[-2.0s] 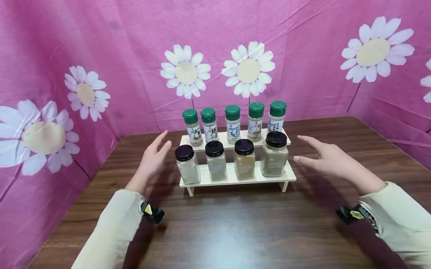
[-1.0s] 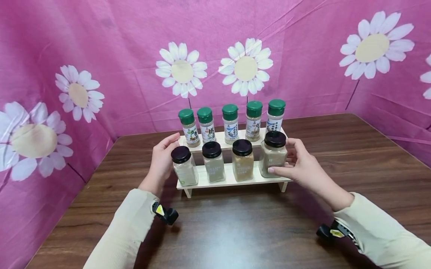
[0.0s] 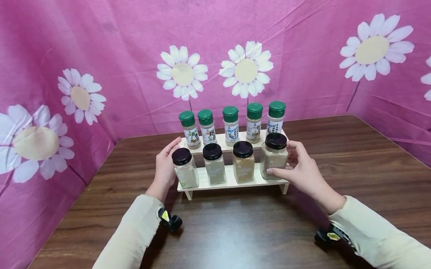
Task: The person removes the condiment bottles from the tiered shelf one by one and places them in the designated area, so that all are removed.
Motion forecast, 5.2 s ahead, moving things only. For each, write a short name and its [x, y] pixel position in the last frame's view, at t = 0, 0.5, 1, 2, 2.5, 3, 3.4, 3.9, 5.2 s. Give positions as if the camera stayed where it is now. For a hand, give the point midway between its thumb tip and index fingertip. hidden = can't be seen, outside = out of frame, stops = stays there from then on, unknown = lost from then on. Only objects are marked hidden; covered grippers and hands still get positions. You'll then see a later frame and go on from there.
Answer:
black-lidded jar of greenish-beige spice: [274, 157] [278, 156] [290, 144] [310, 123] [306, 118] [304, 122] [301, 128] [298, 133] [300, 136]
right hand: [282, 158] [287, 157] [300, 146] [319, 123] [314, 119] [313, 123] [309, 130] [308, 134] [316, 128]

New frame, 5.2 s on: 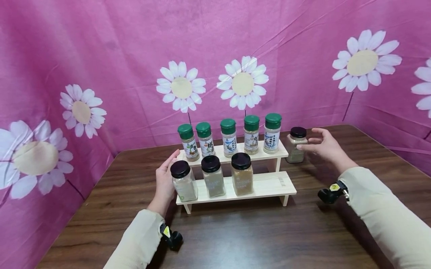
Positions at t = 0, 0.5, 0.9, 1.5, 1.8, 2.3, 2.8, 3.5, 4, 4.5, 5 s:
black-lidded jar of golden-brown spice: [242, 174] [242, 174] [242, 174] [242, 174] [242, 174] [242, 174] [242, 175] [243, 172] [253, 166] [273, 157] [303, 149]
right hand: [312, 137] [319, 118] [304, 121] [263, 154] [253, 167] [244, 177] [244, 179] [244, 176] [254, 169] [272, 164] [302, 155]

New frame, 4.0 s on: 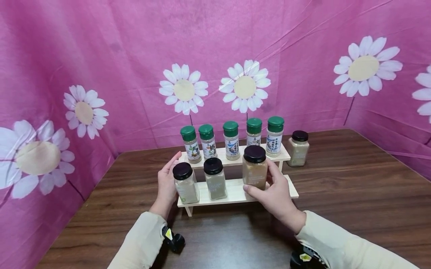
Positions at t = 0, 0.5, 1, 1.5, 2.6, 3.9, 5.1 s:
black-lidded jar of golden-brown spice: [255, 169] [276, 160] [305, 152] [325, 144] [326, 144] [318, 147] [318, 147]
right hand: [256, 172] [274, 167] [305, 158] [323, 148] [332, 145] [322, 151] [330, 135]

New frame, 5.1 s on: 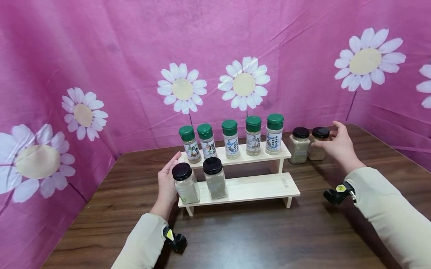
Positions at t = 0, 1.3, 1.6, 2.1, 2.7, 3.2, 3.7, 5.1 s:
right hand: [332, 132] [302, 141] [283, 147] [253, 163] [232, 173] [222, 178] [215, 179] [214, 179]

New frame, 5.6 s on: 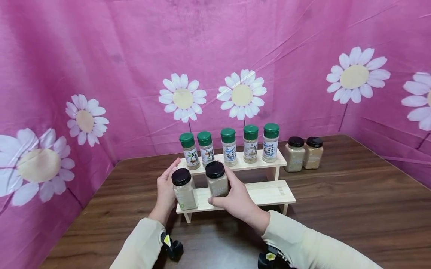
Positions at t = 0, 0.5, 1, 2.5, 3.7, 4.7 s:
black-lidded jar of gray spice: [218, 181] [231, 177] [254, 170] [327, 156] [338, 152] [331, 151]
right hand: [216, 182] [231, 177] [254, 171] [329, 154] [343, 152] [336, 151]

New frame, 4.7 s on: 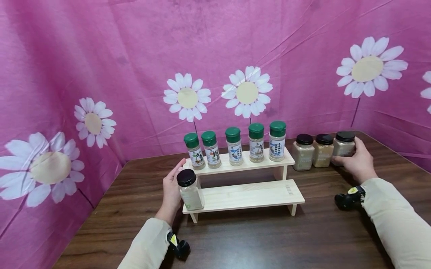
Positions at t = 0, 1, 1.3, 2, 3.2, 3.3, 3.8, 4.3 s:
right hand: [348, 149] [358, 131] [349, 123] [284, 139] [200, 187] [197, 188] [191, 190] [190, 191]

